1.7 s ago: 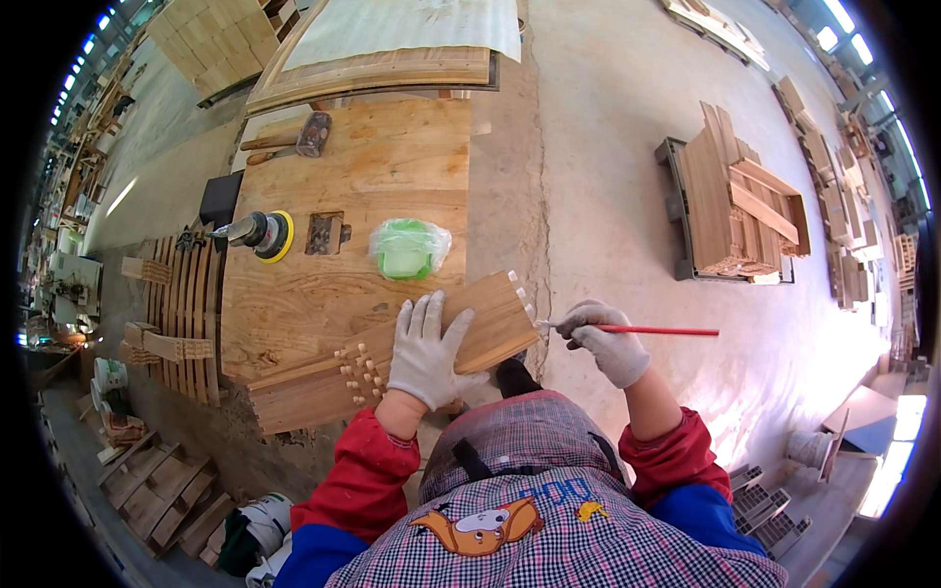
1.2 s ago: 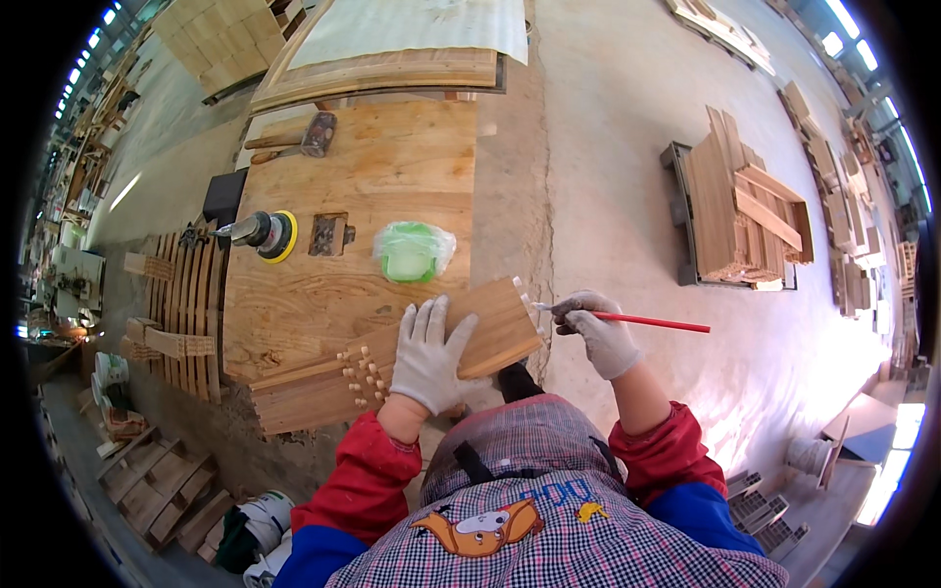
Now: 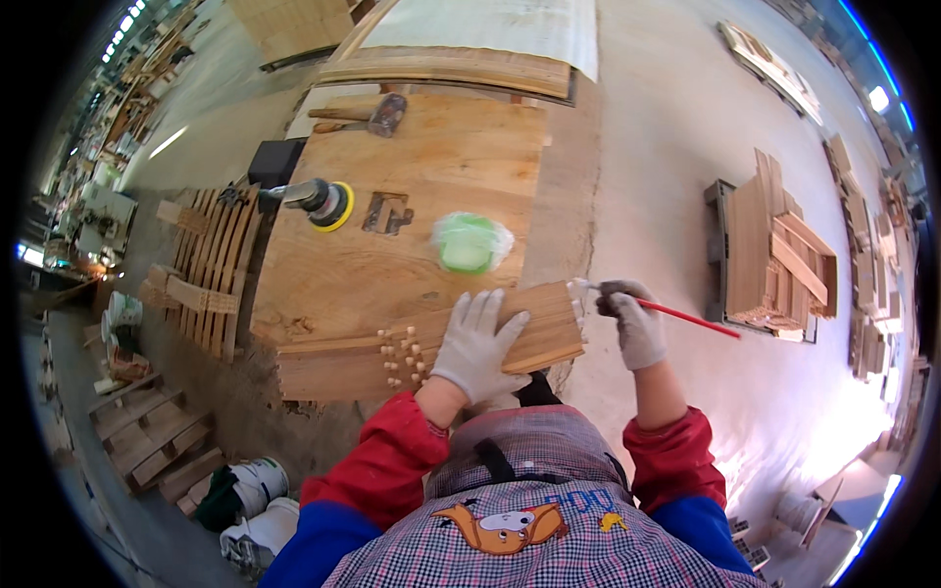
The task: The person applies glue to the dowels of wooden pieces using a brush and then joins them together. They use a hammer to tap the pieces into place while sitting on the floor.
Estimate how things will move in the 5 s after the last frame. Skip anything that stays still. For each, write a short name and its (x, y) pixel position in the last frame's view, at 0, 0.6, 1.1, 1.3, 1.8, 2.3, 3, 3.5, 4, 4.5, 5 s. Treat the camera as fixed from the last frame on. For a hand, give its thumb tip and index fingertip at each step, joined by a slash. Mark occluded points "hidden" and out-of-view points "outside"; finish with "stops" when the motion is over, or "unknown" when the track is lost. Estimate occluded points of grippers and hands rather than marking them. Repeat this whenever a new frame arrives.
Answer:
red-handled glue brush: (659, 309) (607, 357) (639, 344) (627, 289) (598, 335) (577, 349) (558, 380) (574, 369) (552, 274) (548, 245) (554, 250)
stack of short dovetailed wooden boards: (488, 338) (488, 334) (508, 334) (516, 310) (424, 366) (441, 369) (452, 364) stops
left hand: (524, 376)/(523, 314) (539, 369)/(529, 303) (494, 349)/(489, 287) (498, 351)/(494, 296) (433, 387)/(449, 376) (475, 392)/(494, 405) (455, 334)/(441, 320) (463, 336)/(452, 322) stops
right hand: (612, 296)/(604, 286) (566, 335)/(555, 321) (590, 314)/(580, 288) (558, 257)/(548, 219) (562, 305)/(564, 288) (541, 326)/(544, 301) (538, 380)/(547, 332) (552, 368)/(560, 317) (506, 265)/(498, 262) (502, 248)/(496, 249) (521, 244)/(514, 245)

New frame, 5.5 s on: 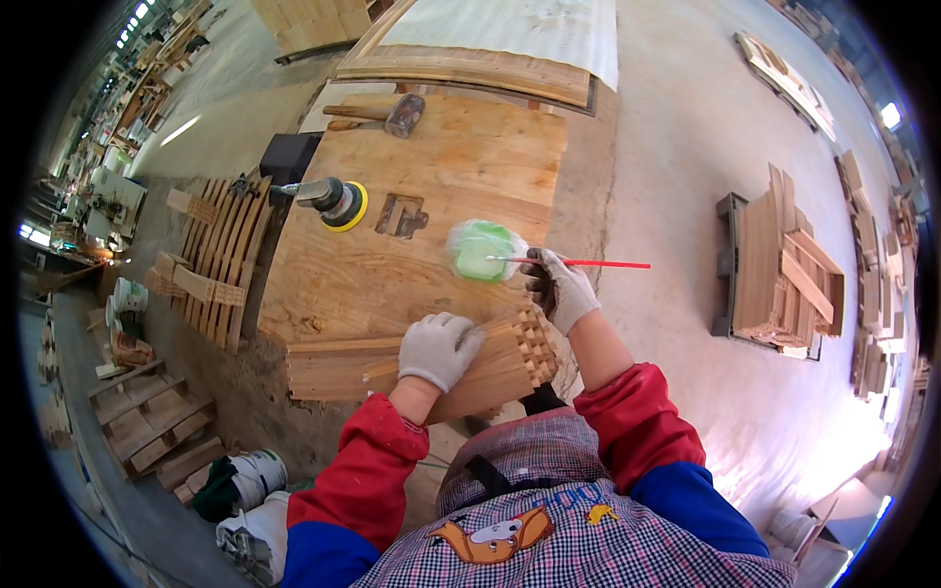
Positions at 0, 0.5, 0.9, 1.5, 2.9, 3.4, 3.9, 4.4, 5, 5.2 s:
red-handled glue brush: (569, 262) (626, 316) (618, 323) (620, 324) (620, 339) (627, 341) (625, 347) (622, 343) (626, 358) (626, 360)
right hand: (541, 253)/(534, 254) (591, 306)/(580, 305) (579, 313)/(573, 313) (584, 314)/(575, 311) (575, 330)/(569, 332) (583, 330)/(575, 329) (575, 345)/(570, 348) (573, 340)/(566, 343) (577, 349)/(570, 350) (578, 355)/(572, 357)

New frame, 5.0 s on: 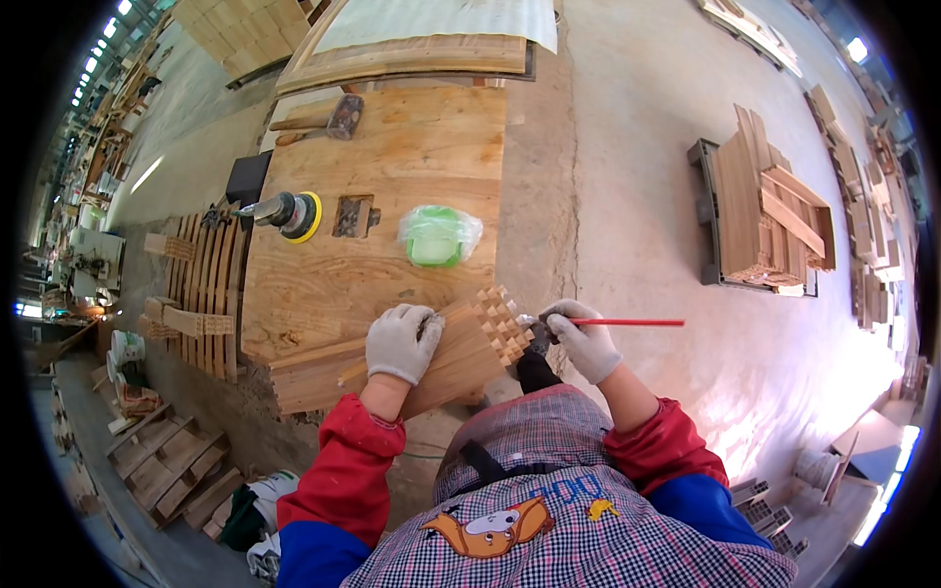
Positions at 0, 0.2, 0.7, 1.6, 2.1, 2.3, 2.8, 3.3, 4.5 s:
red-handled glue brush: (603, 322) (603, 324) (596, 305) (605, 324) (595, 300) (588, 292) (593, 291) (608, 299) (559, 361)
right hand: (550, 320)/(543, 322) (551, 326)/(546, 329) (546, 315)/(542, 322) (555, 326)/(546, 328) (539, 305)/(531, 307) (535, 293)/(527, 295) (538, 289)/(531, 290) (556, 289)/(547, 286) (538, 347)/(536, 324)

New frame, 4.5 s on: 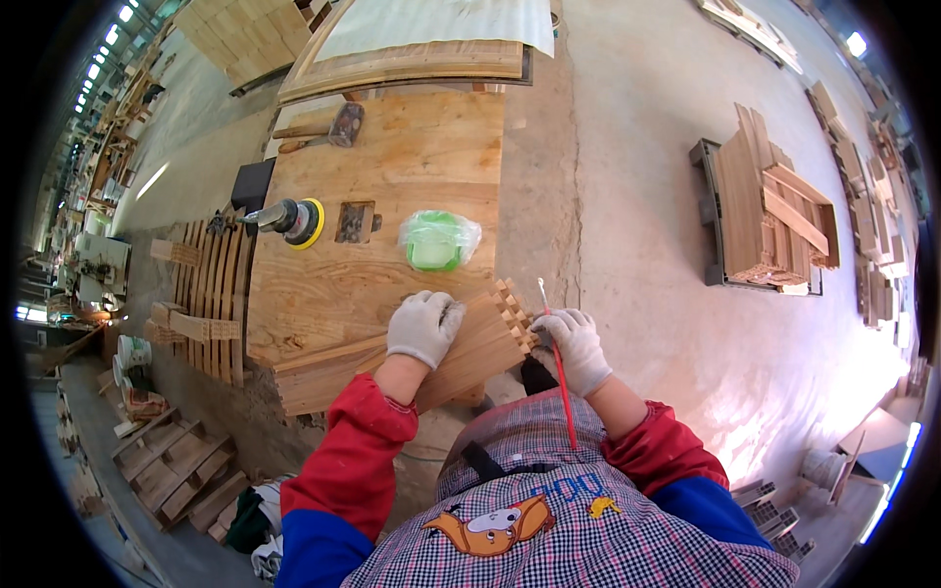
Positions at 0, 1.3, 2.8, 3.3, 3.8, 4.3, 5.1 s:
red-handled glue brush: (559, 363) (581, 297) (600, 288) (591, 327) (591, 348) (608, 323) (610, 358)
right hand: (538, 349)/(536, 327) (534, 285)/(527, 286) (548, 287)/(539, 292) (548, 304)/(544, 297) (552, 328)/(541, 318) (560, 317)/(546, 310) (564, 344)/(555, 333)

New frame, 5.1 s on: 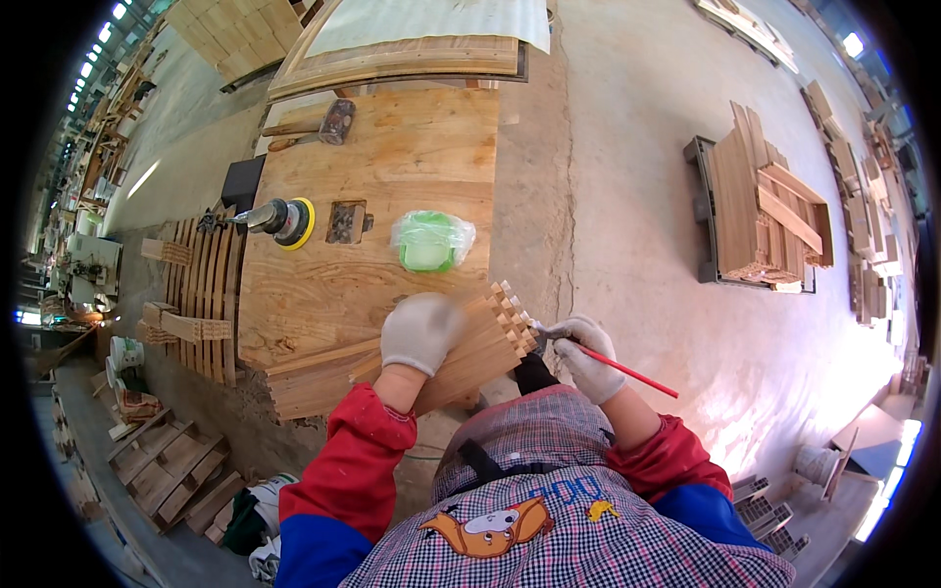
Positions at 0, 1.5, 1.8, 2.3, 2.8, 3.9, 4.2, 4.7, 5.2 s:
red-handled glue brush: (606, 360) (604, 356) (592, 375) (603, 350) (614, 340) (615, 329) (600, 299) (486, 249) (518, 222)
right hand: (560, 346)/(550, 335) (558, 344)/(553, 337) (557, 355)/(546, 348) (561, 348)/(548, 345) (568, 340)/(558, 331) (560, 324)/(552, 320) (544, 291)/(537, 287) (450, 258)/(446, 250) (475, 230)/(467, 234)

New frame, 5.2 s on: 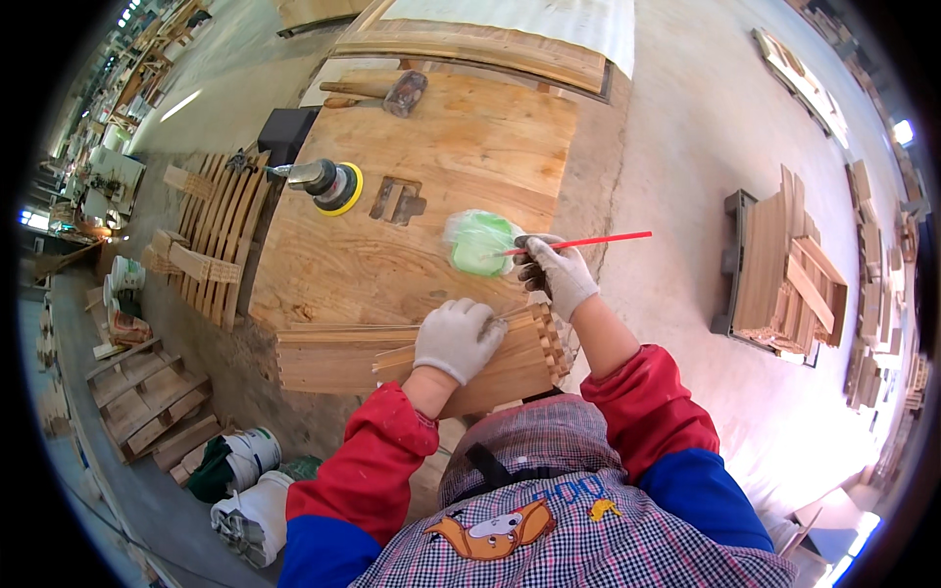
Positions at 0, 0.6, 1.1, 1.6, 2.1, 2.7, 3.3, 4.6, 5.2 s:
red-handled glue brush: (573, 244) (651, 321) (640, 363) (649, 347) (640, 339) (635, 318) (635, 354) (612, 377) (527, 256)
stack of short dovetailed wooden boards: (472, 363) (472, 356) (470, 354) (469, 354) (470, 355) (470, 357) (471, 356) (486, 349) (485, 359)
right hand: (530, 241)/(519, 242) (628, 313)/(612, 306) (595, 367)/(588, 357) (604, 355)/(596, 351) (594, 338)/(586, 337) (587, 313)/(579, 310) (599, 329)/(595, 316) (595, 353)/(602, 324) (492, 256)/(489, 251)

